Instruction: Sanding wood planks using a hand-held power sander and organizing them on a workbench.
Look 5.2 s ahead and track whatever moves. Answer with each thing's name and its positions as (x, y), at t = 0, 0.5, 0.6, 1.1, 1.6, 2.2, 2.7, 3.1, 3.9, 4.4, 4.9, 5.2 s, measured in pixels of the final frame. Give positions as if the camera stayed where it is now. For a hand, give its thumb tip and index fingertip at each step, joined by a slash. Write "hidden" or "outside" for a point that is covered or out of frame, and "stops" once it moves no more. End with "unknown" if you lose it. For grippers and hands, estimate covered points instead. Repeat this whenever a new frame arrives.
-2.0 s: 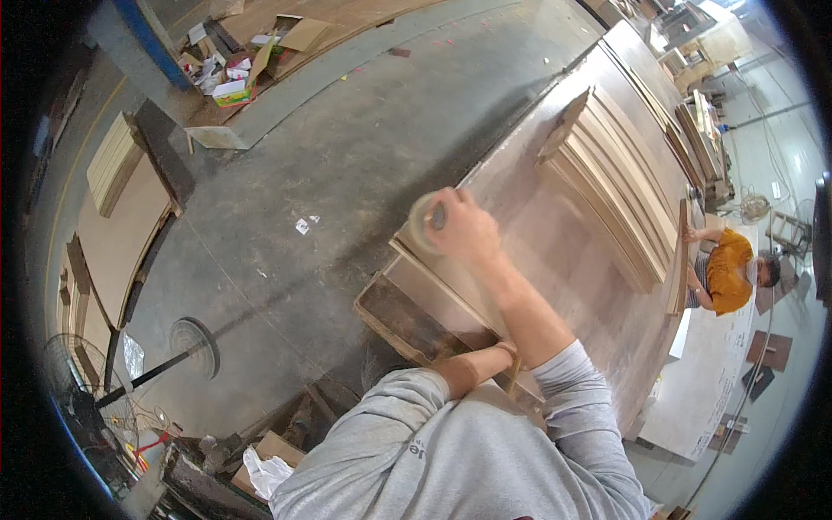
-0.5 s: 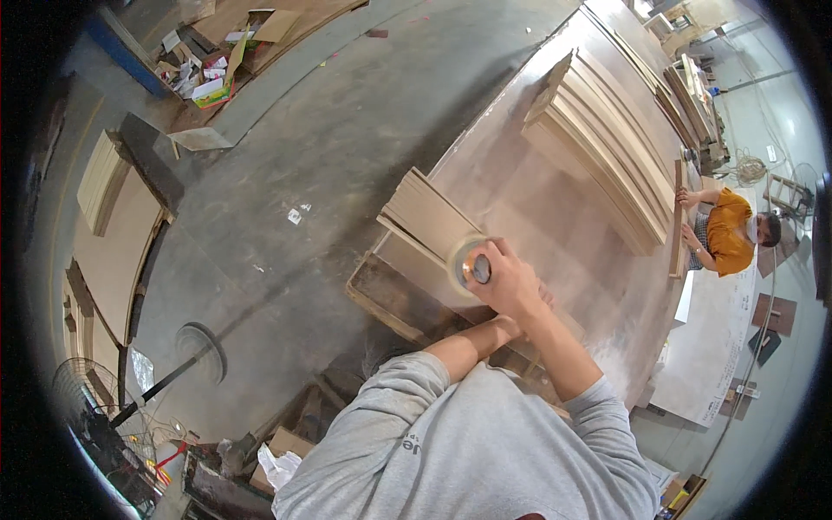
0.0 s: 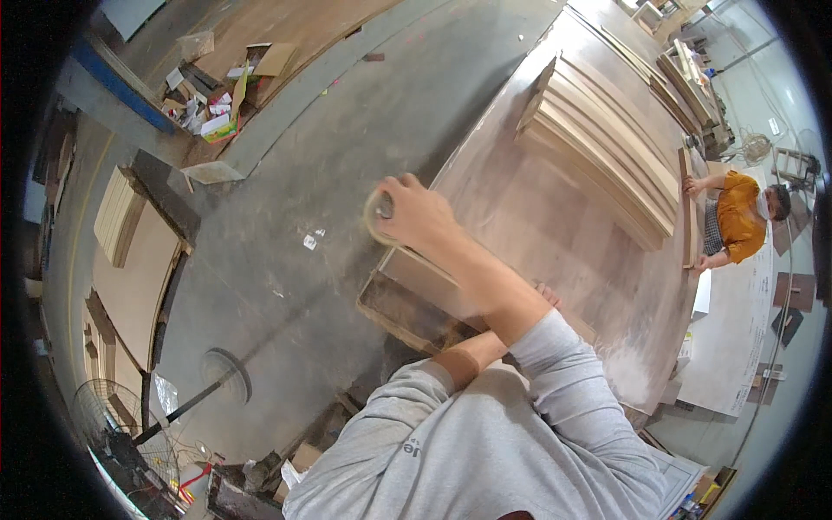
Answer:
orange and black orbital sander: (386, 212) (627, 331) (624, 353) (601, 363) (613, 374) stops
bundle of thin wood planks: (487, 289) (488, 277) (487, 277) (493, 278) (640, 200) (499, 288) (503, 296) (505, 297) (504, 300) (498, 299) (481, 281) (475, 274)
left hand: (546, 320)/(551, 302) (533, 338)/(550, 296) (527, 335)/(549, 294) (520, 327)/(549, 288) (658, 268)/(631, 159) (425, 282)/(421, 280) (423, 240)/(404, 204) (420, 238)/(407, 199) (417, 242)/(405, 206) (456, 303)/(468, 250) (454, 297)/(468, 242) (485, 310)/(499, 260)
right hand: (385, 212)/(390, 190) (626, 326)/(639, 325) (625, 345)/(636, 346) (613, 357)/(630, 353) (561, 304)/(619, 230) (511, 319)/(520, 274) (500, 325)/(522, 275) (500, 324)/(520, 277) (499, 326)/(518, 281) (498, 326)/(516, 281) (540, 337)/(563, 299) (533, 330)/(556, 296)

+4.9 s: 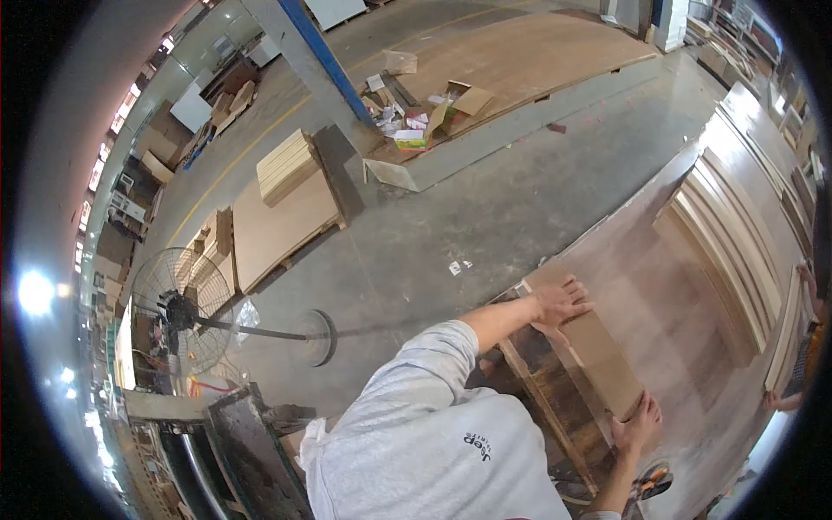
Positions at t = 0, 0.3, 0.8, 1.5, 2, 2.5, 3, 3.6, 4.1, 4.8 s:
orange and black orbital sander: (654, 480) (654, 480) (654, 480) (653, 454) (654, 418) (658, 428) (643, 441) (652, 442) (637, 389) (653, 428)
bundle of thin wood planks: (588, 343) (586, 335) (601, 363) (596, 358) stops
left hand: (561, 346)/(591, 303) (580, 369)/(610, 330) (590, 390)/(620, 351) stops
right hand: (612, 419)/(647, 389) (610, 408)/(643, 382) (642, 432)/(667, 427) (658, 455)/(663, 461) (653, 409)/(667, 412) (659, 415)/(671, 420) (646, 434)/(657, 437) (649, 435)/(663, 437) (634, 391)/(650, 386) (652, 418)/(668, 416)

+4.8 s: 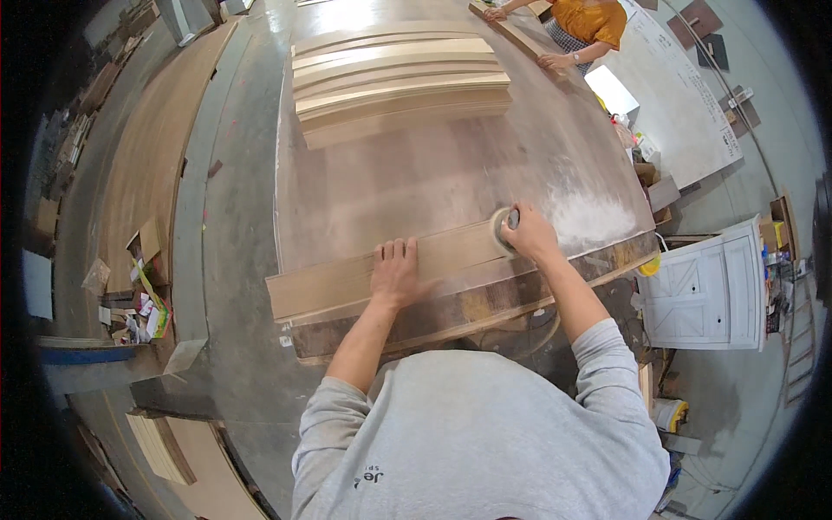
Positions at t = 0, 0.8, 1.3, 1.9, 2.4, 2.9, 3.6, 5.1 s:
orange and black orbital sander: (507, 227) (486, 250) (513, 220) (544, 241) (523, 231) (527, 229) (525, 229) (535, 216)
left hand: (435, 280)/(411, 239) (433, 281)/(407, 238) (430, 280)/(406, 237) (426, 281)/(403, 239) (421, 284)/(402, 239) (423, 285)/(401, 242) (425, 284)/(402, 241) (339, 309)/(314, 264)
right hand: (496, 225)/(506, 205) (489, 251)/(499, 233) (511, 219)/(519, 202) (542, 237)/(553, 226) (520, 228)/(530, 214) (524, 233)/(533, 216) (523, 231)/(529, 212) (460, 263)/(457, 225)

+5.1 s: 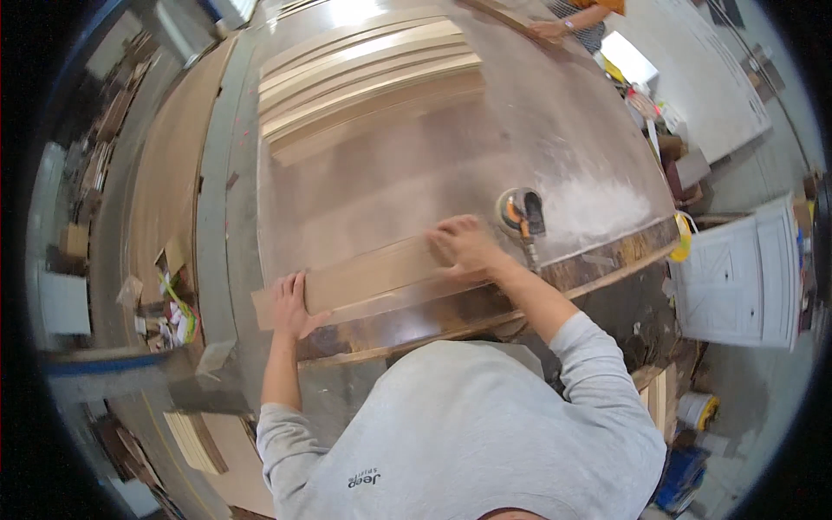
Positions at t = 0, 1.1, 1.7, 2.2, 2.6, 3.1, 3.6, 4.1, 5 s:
orange and black orbital sander: (521, 211) (415, 253) (409, 252) (399, 245) (396, 244) (406, 245) (432, 260) (401, 255) (340, 269)
left hand: (329, 314)/(301, 273) (351, 305)/(320, 267) (357, 305)/(324, 266) stops
right hand: (441, 267)/(434, 227) (403, 256)/(411, 236) (399, 253)/(408, 233) (387, 248)/(394, 226) (379, 247)/(385, 221) (395, 247)/(402, 226) (418, 267)/(422, 245) (394, 259)/(398, 236) (342, 269)/(342, 248)

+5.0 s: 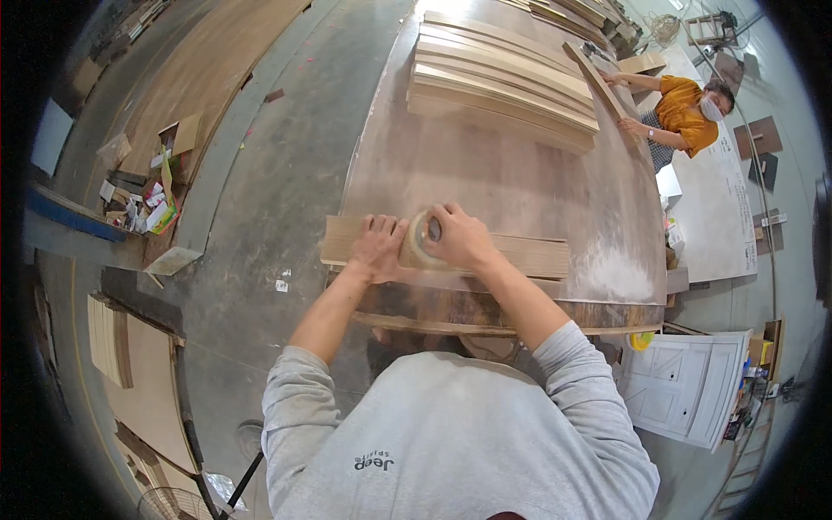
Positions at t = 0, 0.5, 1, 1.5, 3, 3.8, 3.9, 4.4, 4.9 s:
orange and black orbital sander: (428, 234) (447, 223) (449, 229) (485, 261) (575, 252) (577, 246) (577, 243) (543, 185) (437, 248)
left hand: (419, 272)/(404, 220) (418, 272)/(412, 209) (416, 272)/(411, 209) (411, 274)/(408, 209) (479, 283)/(476, 234) (514, 280)/(498, 232) (516, 279)/(500, 231) (523, 277)/(509, 234) (526, 255)/(526, 244)
right hand: (434, 235)/(440, 215) (444, 236)/(449, 216) (451, 235)/(456, 217) (485, 267)/(492, 250) (510, 281)/(512, 236) (575, 237)/(587, 222) (573, 238)/(584, 225) (541, 187)/(547, 172) (442, 251)/(437, 233)

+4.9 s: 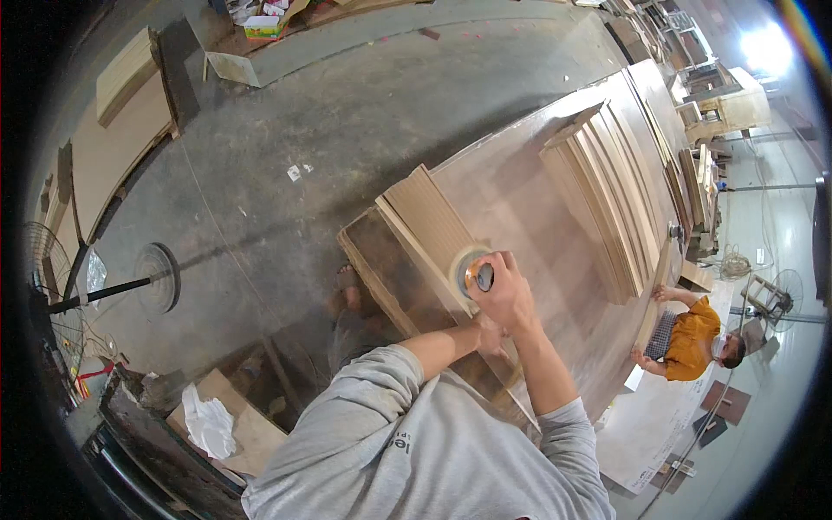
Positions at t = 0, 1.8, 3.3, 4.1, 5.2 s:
orange and black orbital sander: (476, 274) (417, 228) (410, 187) (437, 199) (407, 203)
bundle of thin wood planks: (458, 265) (455, 288) (446, 285) (447, 278) (452, 287)
left hand: (510, 335)/(514, 326) (507, 322)/(507, 318) (511, 332)/(509, 333) (508, 328)/(512, 331) (501, 314)/(514, 317)
right hand: (473, 279)/(482, 263) (407, 229)/(414, 213) (411, 194)/(422, 179) (431, 201)/(443, 189) (407, 196)/(418, 183)

